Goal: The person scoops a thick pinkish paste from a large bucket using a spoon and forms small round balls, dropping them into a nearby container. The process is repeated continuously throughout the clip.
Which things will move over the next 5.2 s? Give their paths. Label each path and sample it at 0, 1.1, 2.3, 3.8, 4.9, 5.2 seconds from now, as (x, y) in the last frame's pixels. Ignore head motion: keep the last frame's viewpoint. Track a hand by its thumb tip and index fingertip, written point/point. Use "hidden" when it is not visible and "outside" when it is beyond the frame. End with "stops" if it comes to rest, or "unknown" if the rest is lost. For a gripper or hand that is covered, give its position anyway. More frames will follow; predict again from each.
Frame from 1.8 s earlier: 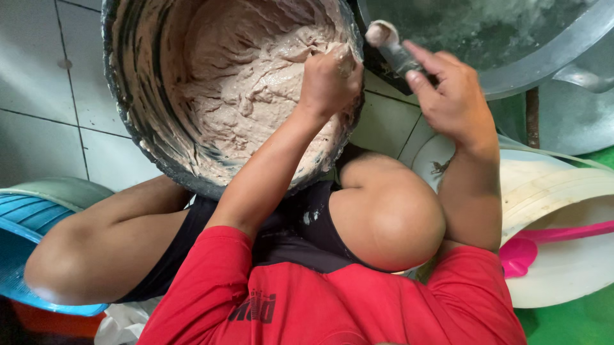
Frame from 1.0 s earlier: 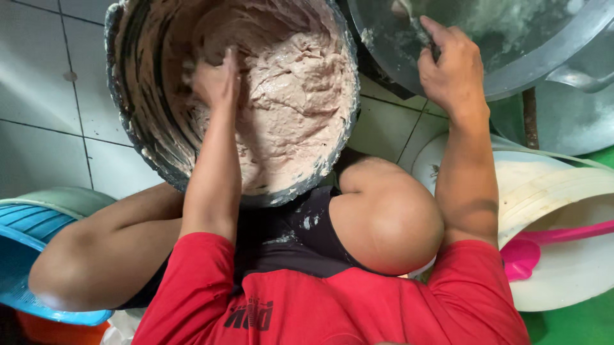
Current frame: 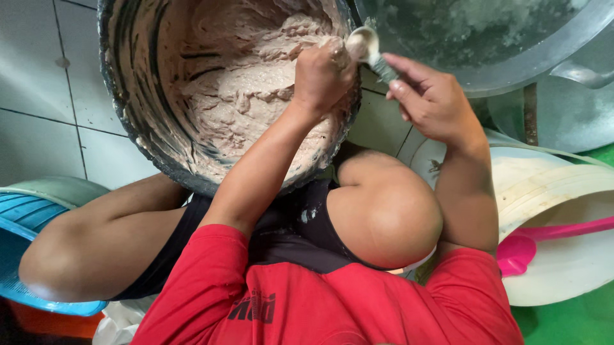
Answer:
small white scoop spoon with wrapped grey handle: (376, 59) (373, 68) (371, 71) (386, 60) (399, 48) (389, 59)
left hand: (355, 51)/(349, 52) (349, 59)/(335, 56) (349, 59)/(345, 55) (353, 52)/(342, 53) (339, 47)/(328, 49) (350, 54)/(343, 57)
right hand: (396, 83)/(388, 55) (391, 90)/(380, 65) (389, 96)/(379, 69) (404, 78)/(404, 61) (408, 76)/(406, 47) (405, 80)/(401, 52)

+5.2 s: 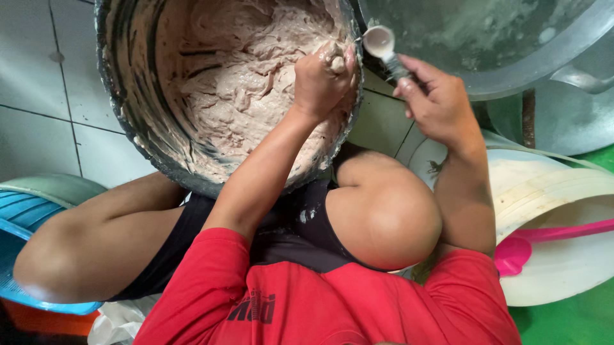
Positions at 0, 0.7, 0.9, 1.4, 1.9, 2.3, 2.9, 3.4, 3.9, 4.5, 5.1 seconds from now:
small white scoop spoon with wrapped grey handle: (390, 60) (376, 66) (363, 75) (451, 20) (366, 77) (417, 41) (401, 50) (362, 80) (371, 72) (451, 19) (377, 66)
left hand: (351, 54)/(344, 58) (358, 54)/(347, 52) (346, 53)/(337, 51) (319, 2)/(314, 16) (357, 63)/(350, 54) (354, 53)/(346, 53) (341, 52)/(330, 58) (355, 63)/(348, 55) (357, 56)/(352, 52) outside/(150, 7) (348, 56)/(340, 52)
right hand: (405, 82)/(402, 54) (392, 90)/(385, 63) (385, 91)/(369, 72) (450, 48)/(459, 26) (381, 95)/(374, 70) (415, 67)/(420, 36) (411, 72)/(412, 41) (378, 94)/(366, 74) (384, 89)/(379, 63) (451, 51)/(459, 15) (394, 83)/(389, 65)

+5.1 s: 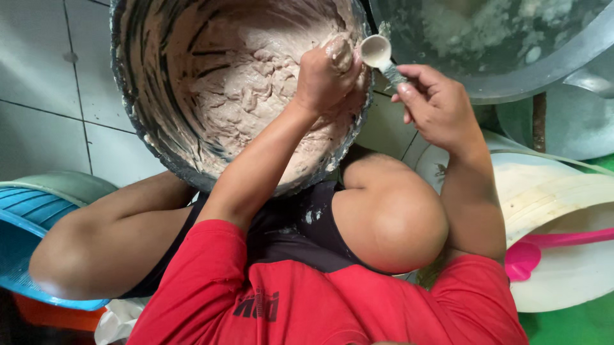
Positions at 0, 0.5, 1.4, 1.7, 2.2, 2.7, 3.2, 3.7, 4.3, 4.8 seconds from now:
small white scoop spoon with wrapped grey handle: (388, 69) (374, 81) (421, 38) (381, 67) (425, 36) (388, 59) (420, 34) (382, 62) (380, 67) (473, 20)
left hand: (359, 59)/(351, 54) (357, 63)/(348, 57) (346, 47)/(343, 51) (358, 54)/(348, 56) (360, 51)/(354, 59) (352, 45)/(337, 38) (356, 45)/(342, 53) (359, 52)/(356, 55) (349, 50)/(341, 44) (229, 123)/(224, 124)
right hand: (404, 86)/(399, 68) (387, 104)/(378, 80) (429, 57)/(436, 29) (399, 89)/(392, 65) (430, 58)/(434, 29) (403, 79)/(394, 58) (425, 57)/(427, 43) (401, 83)/(393, 64) (394, 87)/(387, 64) (463, 47)/(484, 17)

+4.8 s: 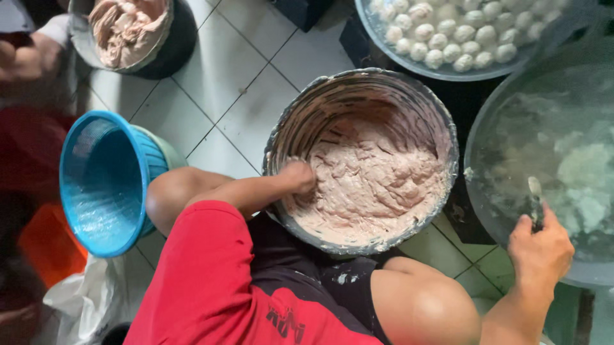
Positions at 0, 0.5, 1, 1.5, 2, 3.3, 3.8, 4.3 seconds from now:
small white scoop spoon with wrapped grey handle: (535, 203) (534, 215) (453, 202) (470, 191) (451, 198) (454, 195) (497, 187) (447, 196)
left hand: (309, 181)/(303, 180) (424, 182)/(414, 169) (438, 185)/(427, 180) (445, 182)/(438, 179) (442, 188)/(437, 181) (445, 184)/(441, 180) (427, 169)/(415, 173) (440, 183)/(435, 179)
right hand: (523, 218)/(544, 206) (528, 235)/(547, 221) (464, 220)/(464, 205) (476, 212)/(480, 194) (460, 216)/(455, 198) (463, 217)/(461, 199) (500, 201)/(511, 185) (456, 212)/(453, 198)

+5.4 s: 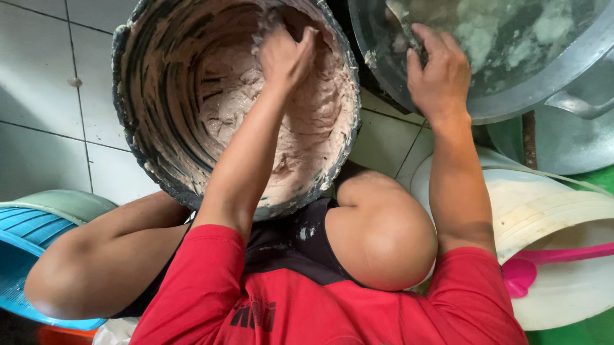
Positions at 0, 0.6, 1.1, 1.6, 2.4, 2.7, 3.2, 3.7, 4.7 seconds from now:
small white scoop spoon with wrapped grey handle: (407, 31) (355, 89) (417, 38) (381, 85) (387, 87) (358, 105) (386, 88) (406, 76) (378, 90)
left hand: (308, 24)/(287, 35) (343, 71)/(334, 70) (347, 68)/(340, 73) (331, 76)/(308, 87) (349, 79)/(337, 83) (351, 89)/(345, 83) (352, 78)/(343, 82) (343, 80)/(329, 83) (355, 74)/(349, 82)
right hand: (414, 51)/(417, 26) (369, 104)/(364, 87) (416, 55)/(420, 36) (391, 105)/(387, 87) (399, 102)/(400, 88) (375, 119)/(366, 99) (397, 106)/(396, 81) (415, 93)/(416, 68) (392, 107)/(387, 81)

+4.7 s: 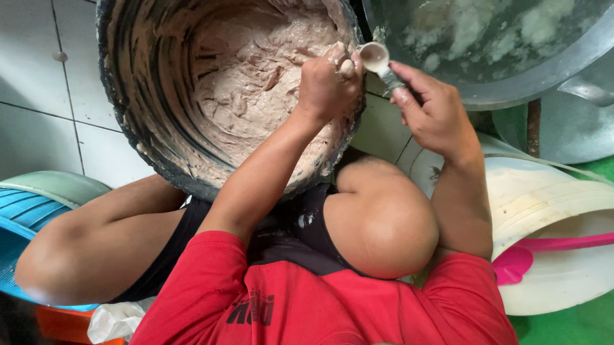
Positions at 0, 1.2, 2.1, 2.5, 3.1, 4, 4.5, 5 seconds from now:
small white scoop spoon with wrapped grey handle: (386, 73) (364, 83) (398, 55) (380, 72) (421, 14) outside (407, 54) (393, 83)
left hand: (362, 56)/(355, 64) (354, 68)/(348, 60) (342, 60)/(328, 52) (356, 57)/(344, 63) (351, 54)/(348, 62) (260, 22)/(233, 33) (358, 58)/(347, 57) (358, 63)/(352, 67)
right hand: (400, 92)/(395, 64) (378, 100)/(370, 80) (407, 78)/(408, 56) (394, 89)/(388, 68) (428, 33)/(434, 7) (424, 18)/outside (418, 72)/(419, 59) (404, 106)/(399, 83)

